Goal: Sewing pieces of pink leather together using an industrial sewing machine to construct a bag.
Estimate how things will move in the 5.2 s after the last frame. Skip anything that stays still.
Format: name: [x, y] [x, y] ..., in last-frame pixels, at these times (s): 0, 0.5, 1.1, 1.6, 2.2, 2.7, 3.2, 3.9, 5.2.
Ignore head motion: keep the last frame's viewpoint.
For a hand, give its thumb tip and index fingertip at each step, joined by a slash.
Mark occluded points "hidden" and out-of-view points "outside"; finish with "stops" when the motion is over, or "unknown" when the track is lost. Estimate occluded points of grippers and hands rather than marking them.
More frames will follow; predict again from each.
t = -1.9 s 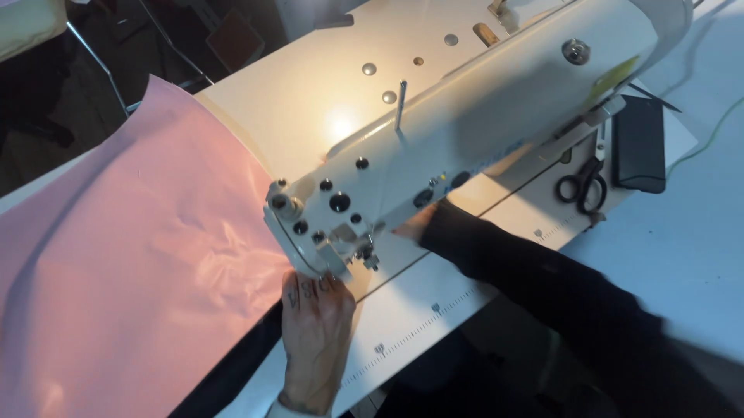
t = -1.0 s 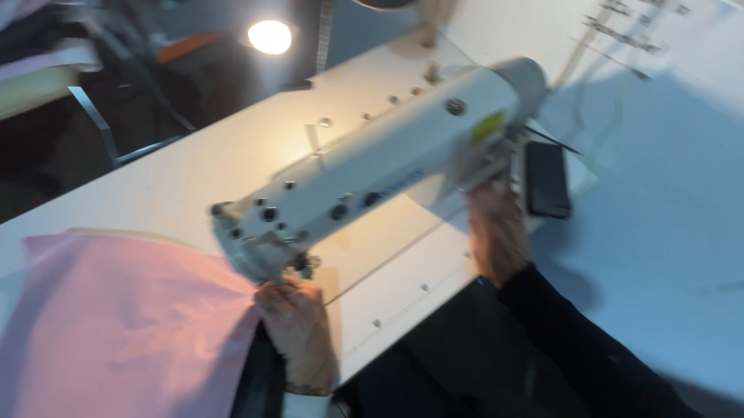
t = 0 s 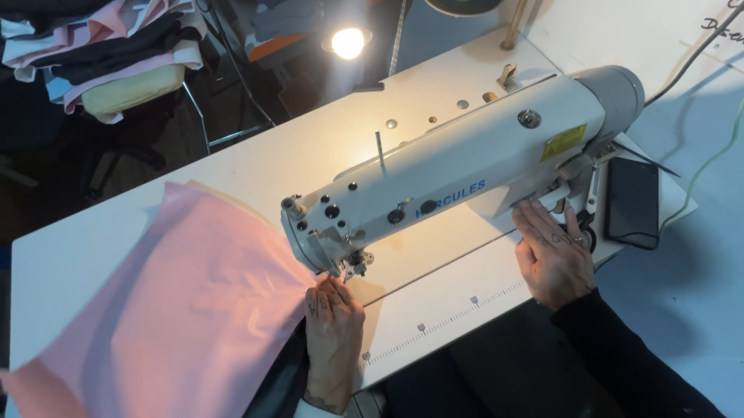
pink leather bag: [180, 316] [182, 323] [159, 364] [99, 415] [87, 365] [110, 297] [121, 307] stops
left hand: [330, 301]/[318, 283] [337, 302]/[324, 283] [317, 350]/[300, 326] outside/[225, 406] [208, 376]/[204, 350] [219, 352]/[219, 332] [279, 308]/[270, 289] [313, 284]/[309, 281] [324, 291]/[322, 291]
right hand: [526, 242]/[517, 214] [516, 249]/[511, 219] [503, 249]/[490, 236] [367, 335]/[332, 327] [238, 329]/[255, 338] outside [389, 363]/[378, 345] [417, 352]/[403, 330] [357, 270]/[345, 260]

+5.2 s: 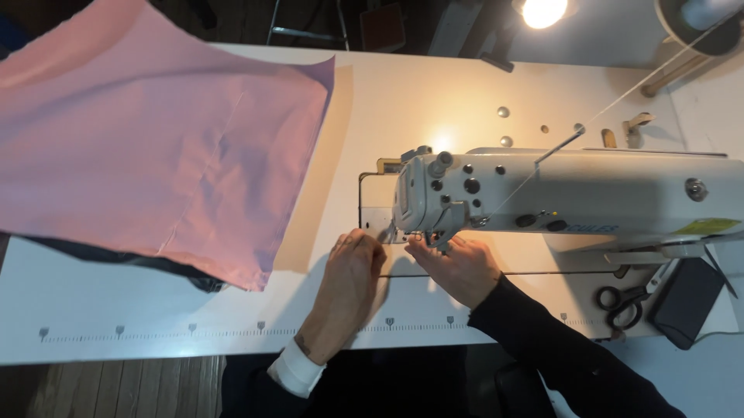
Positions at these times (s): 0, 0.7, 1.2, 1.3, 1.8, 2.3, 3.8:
pink leather bag: [163, 157] [163, 157] [163, 157] [163, 157] [163, 157] [163, 157] [150, 195]
left hand: [379, 256]/[376, 255] [377, 274]/[374, 266] [390, 268]/[390, 257] [382, 276]/[383, 267] [367, 306]/[368, 301] [341, 324]/[341, 318] [181, 334]/[202, 317]
right hand: [416, 253]/[412, 238] [417, 253]/[400, 241] [400, 271]/[391, 264] [397, 281]/[391, 272] [425, 257]/[395, 244] [396, 254]/[390, 238] outside

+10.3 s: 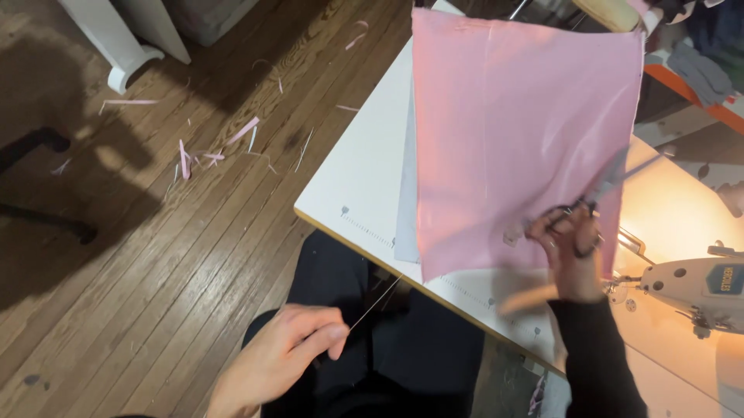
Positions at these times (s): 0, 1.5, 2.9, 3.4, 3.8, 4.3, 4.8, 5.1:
pink leather bag: [517, 145] [517, 145] [517, 145] [517, 145] [514, 167] [479, 167] [498, 158] [514, 150]
black-handled scissors: [585, 203] [495, 339] [614, 376] [645, 395] [669, 410] outside outside [697, 405]
left hand: [343, 323]/[326, 344] [291, 282]/[276, 264] [277, 228]/[241, 188] [357, 220]/[335, 191] [413, 240]/[413, 244] [344, 258]/[337, 241] unknown
right hand: [600, 226]/[562, 217] [508, 390]/[462, 389] outside/[571, 410] unknown

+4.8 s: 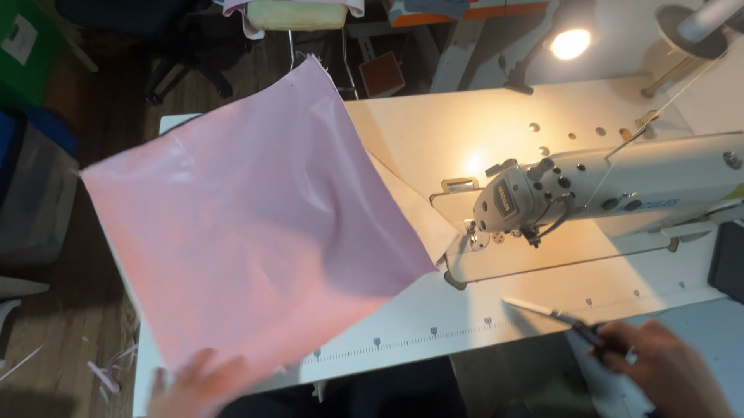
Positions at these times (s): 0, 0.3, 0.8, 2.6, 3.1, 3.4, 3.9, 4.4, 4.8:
pink leather bag: [278, 207] [267, 203] [183, 130] [216, 232] [227, 233] [233, 233] [245, 234] [237, 215] [235, 205]
black-handled scissors: [578, 326] [581, 277] [628, 314] stops
right hand: [601, 356]/[604, 338] [606, 279]/[601, 265] [562, 248]/[560, 222] [541, 161]/[522, 128] unknown

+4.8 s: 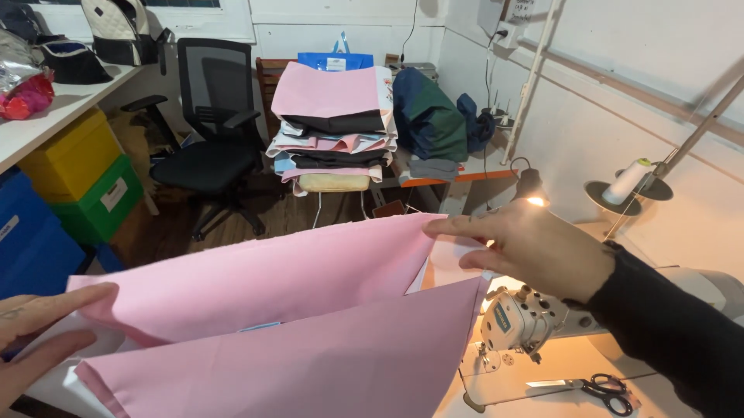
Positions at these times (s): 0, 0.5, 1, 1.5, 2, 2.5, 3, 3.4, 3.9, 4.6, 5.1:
pink leather bag: [285, 325] [292, 322] [266, 345] [318, 327] [285, 323] [324, 312] [320, 327] [312, 333] [330, 329] [332, 348] [305, 340]
left hand: [93, 338]/[108, 293] [91, 295]/[94, 278] [349, 390]/[360, 366] [205, 309]/[211, 291] [123, 341]/[130, 310] outside/[296, 384] outside/[270, 350] outside/[272, 374] [279, 384]/[271, 376] outside outside
right hand: [461, 270]/[430, 225] [471, 256]/[444, 225] [433, 240]/[389, 249] [466, 394]/[463, 359] [416, 261]/[401, 244] [469, 343]/[444, 343] [445, 373]/[415, 335] [404, 377]/[402, 357] [410, 367]/[421, 359] [406, 412]/[395, 387] outside/[387, 416]

